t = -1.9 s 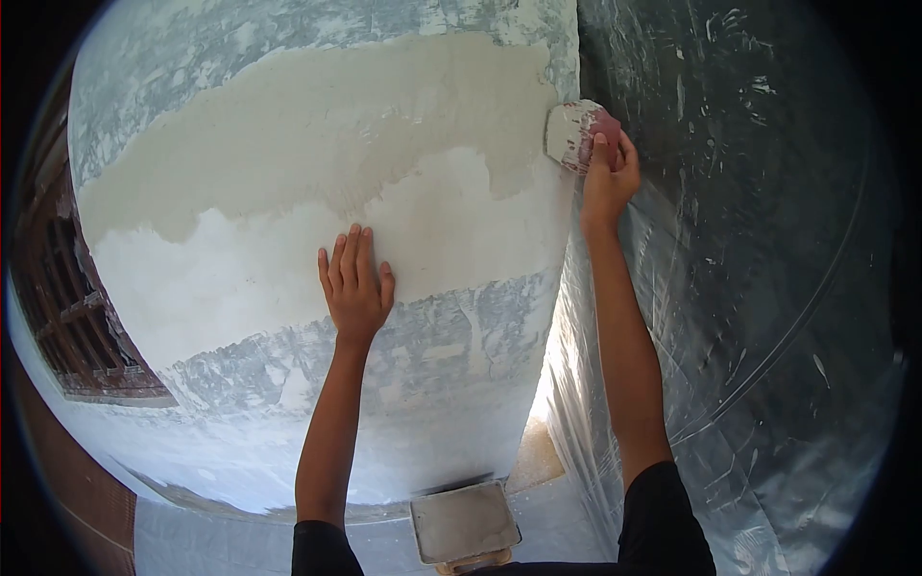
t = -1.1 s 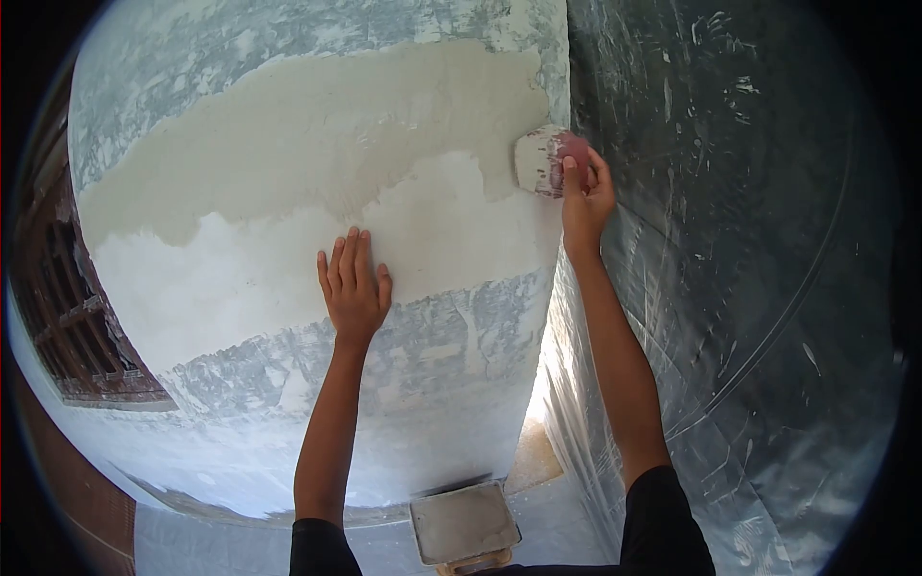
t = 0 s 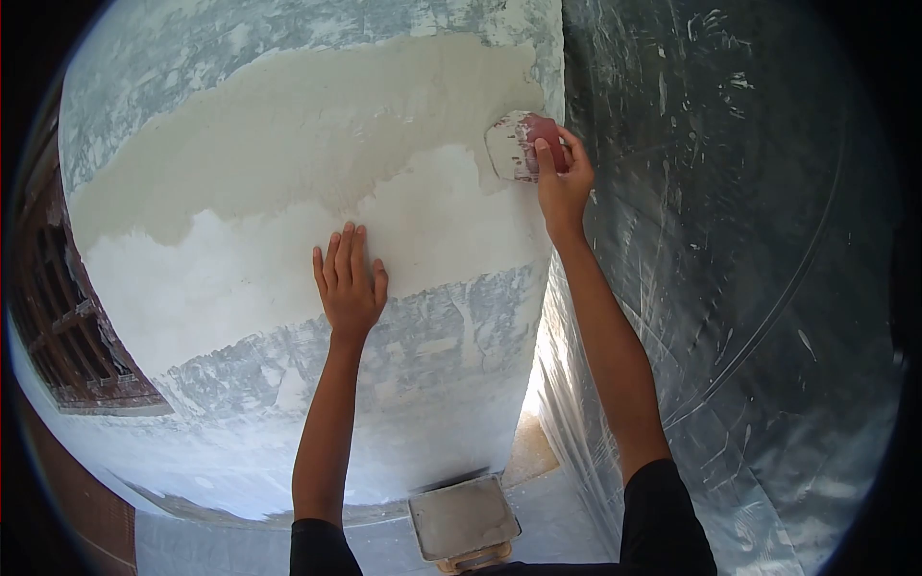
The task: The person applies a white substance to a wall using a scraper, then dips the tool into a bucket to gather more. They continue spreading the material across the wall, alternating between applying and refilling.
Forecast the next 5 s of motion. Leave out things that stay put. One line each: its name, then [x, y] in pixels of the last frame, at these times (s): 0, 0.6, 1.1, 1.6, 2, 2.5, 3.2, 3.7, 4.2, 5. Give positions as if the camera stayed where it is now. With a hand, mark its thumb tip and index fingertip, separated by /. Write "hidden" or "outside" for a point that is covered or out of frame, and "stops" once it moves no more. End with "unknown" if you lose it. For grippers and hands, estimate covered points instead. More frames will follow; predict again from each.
red plaster-covered scraper: [523, 147] [544, 191] [469, 418] [479, 513] [486, 518] [487, 522] [496, 531] [493, 527] [497, 528] [477, 534]
left hand: [373, 261]/[361, 228] [373, 266]/[361, 233] [387, 405]/[381, 381] [403, 524]/[396, 513] [421, 550]/[412, 543] [424, 552]/[418, 548] stops
right hand: [538, 141]/[553, 130] [563, 187]/[573, 181] [477, 413]/[484, 404] [483, 511]/[484, 507] [492, 519]/[488, 514] [496, 525]/[488, 520] [505, 526]/[496, 525] [501, 521]/[491, 520] [503, 521]/[493, 520] [481, 526]/[472, 525]

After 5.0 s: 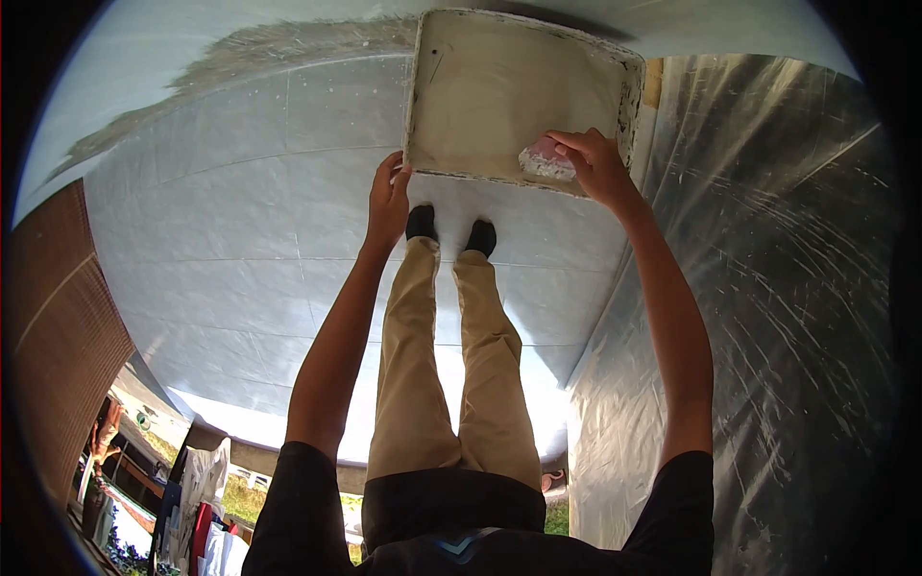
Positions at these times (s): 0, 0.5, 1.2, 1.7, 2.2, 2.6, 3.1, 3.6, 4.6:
red plaster-covered scraper: [549, 160] [557, 158] [619, 158] hidden hidden hidden hidden hidden hidden
left hand: [407, 166]/[403, 150] [396, 175]/[393, 158] [378, 121]/[377, 91] unknown
right hand: [566, 147]/[549, 132] [567, 136]/[545, 124] [642, 141]/[627, 125] unknown

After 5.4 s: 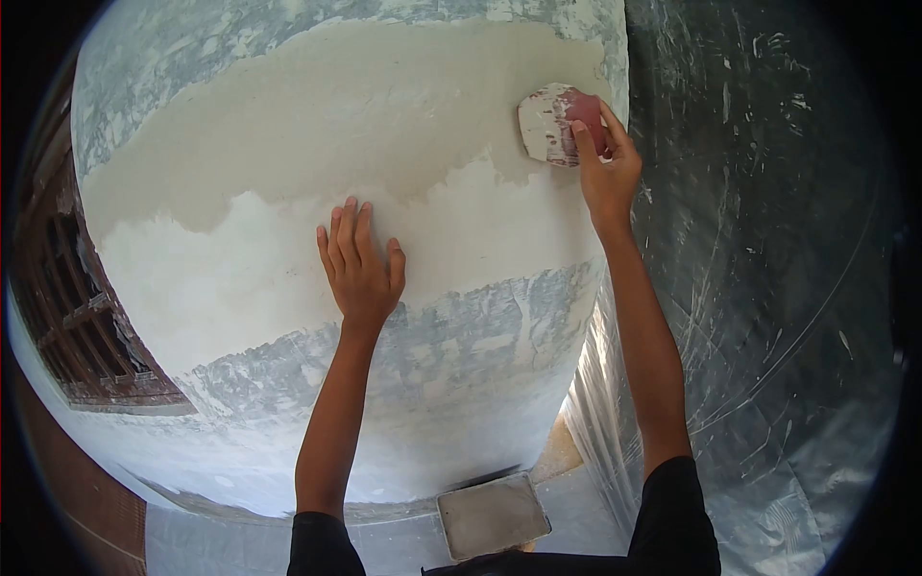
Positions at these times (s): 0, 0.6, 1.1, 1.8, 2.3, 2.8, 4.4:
red plaster-covered scraper: [560, 125] [600, 135] [602, 142] [596, 148] [603, 157] [573, 163] [596, 146]
right hand: [575, 125]/[593, 101] [608, 135]/[625, 118] [613, 144]/[628, 128] [609, 152]/[627, 133] [610, 157]/[626, 140] [597, 163]/[612, 142] [600, 146]/[617, 132]

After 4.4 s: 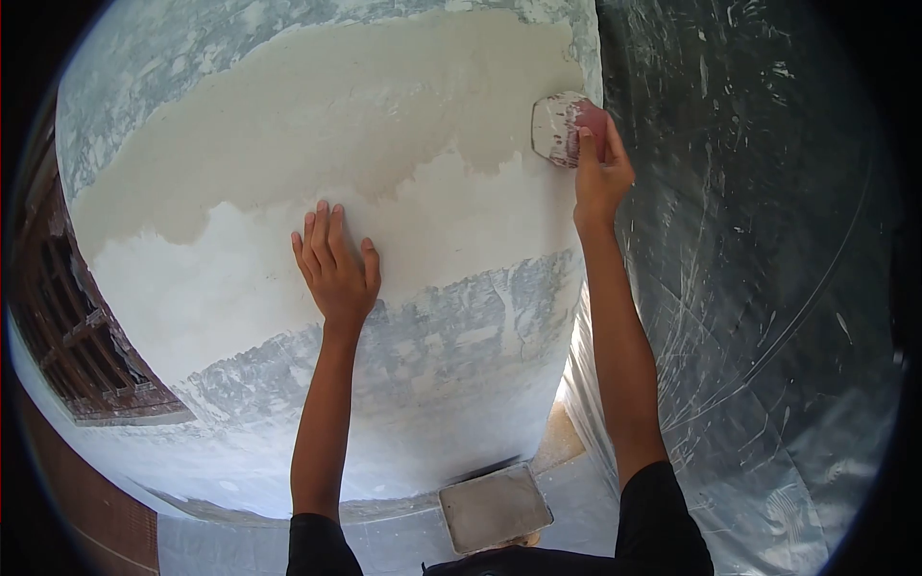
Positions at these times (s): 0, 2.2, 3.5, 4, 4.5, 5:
red plaster-covered scraper: [569, 130] [581, 137] [568, 137] [533, 140] [587, 110] [565, 133]
right hand: [573, 130]/[591, 114] [604, 137]/[619, 122] [574, 138]/[590, 116] [555, 139]/[571, 116] [594, 107]/[612, 92] [585, 132]/[601, 115]

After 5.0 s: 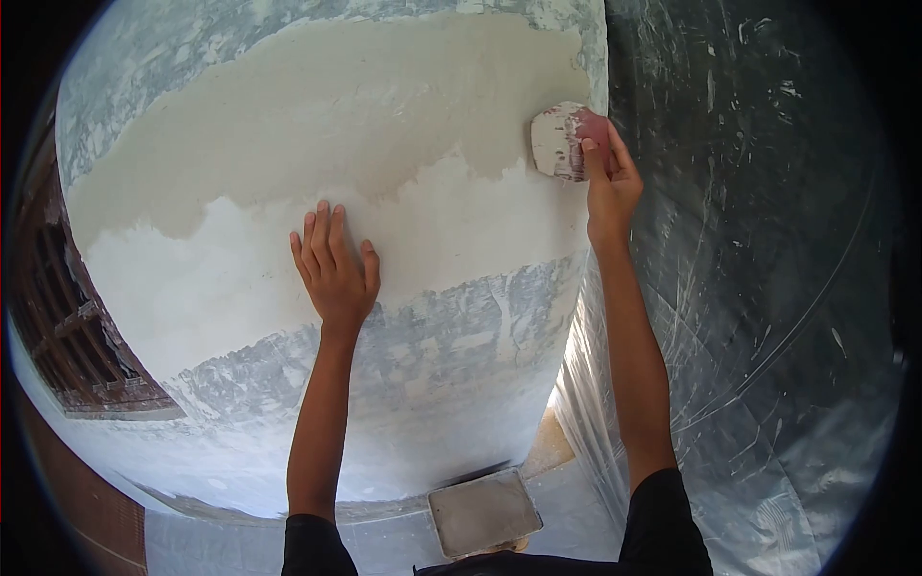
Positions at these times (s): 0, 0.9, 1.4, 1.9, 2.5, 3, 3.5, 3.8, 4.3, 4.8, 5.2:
red plaster-covered scraper: [569, 141] [581, 139] [566, 149] [549, 146] [604, 126] [560, 155] [608, 149] [612, 152] [577, 138] [581, 112] [589, 127]
right hand: [590, 142]/[606, 124] [586, 138]/[603, 123] [582, 150]/[598, 131] [588, 141]/[606, 121] [614, 127]/[628, 115] [583, 154]/[598, 135] [614, 151]/[629, 138] [621, 152]/[634, 141] [583, 137]/[598, 120] [584, 111]/[599, 95] [591, 124]/[607, 109]

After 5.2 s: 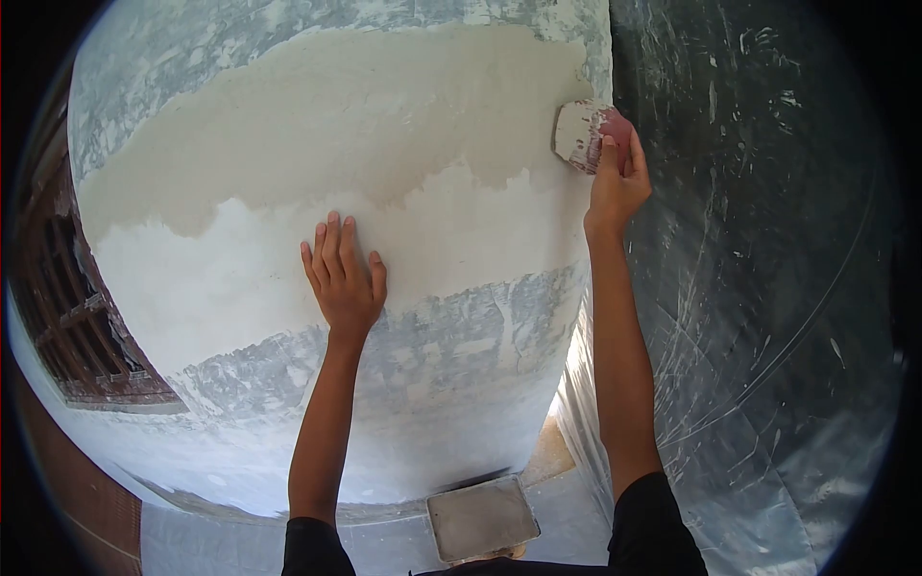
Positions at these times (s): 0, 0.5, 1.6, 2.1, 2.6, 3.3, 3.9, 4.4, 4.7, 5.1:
red plaster-covered scraper: [592, 138] [568, 142] [580, 155] [587, 130] [602, 142] [492, 341] [483, 496] [508, 521] [506, 527] [512, 533]
left hand: [368, 254]/[347, 219] [369, 255]/[349, 220] [391, 277]/[363, 244] [391, 285]/[364, 251] [387, 293]/[363, 257] [384, 395]/[371, 361] [413, 517]/[408, 505] [436, 556]/[430, 548] [440, 559]/[434, 553] [441, 558]/[435, 554]
right hand: [594, 135]/[611, 120] [591, 145]/[607, 131] [585, 156]/[600, 136] [595, 131]/[608, 113] [608, 142]/[621, 128] [503, 338]/[511, 320] [490, 492]/[489, 484] [512, 520]/[509, 516] [514, 527]/[510, 524] [519, 531]/[514, 529]

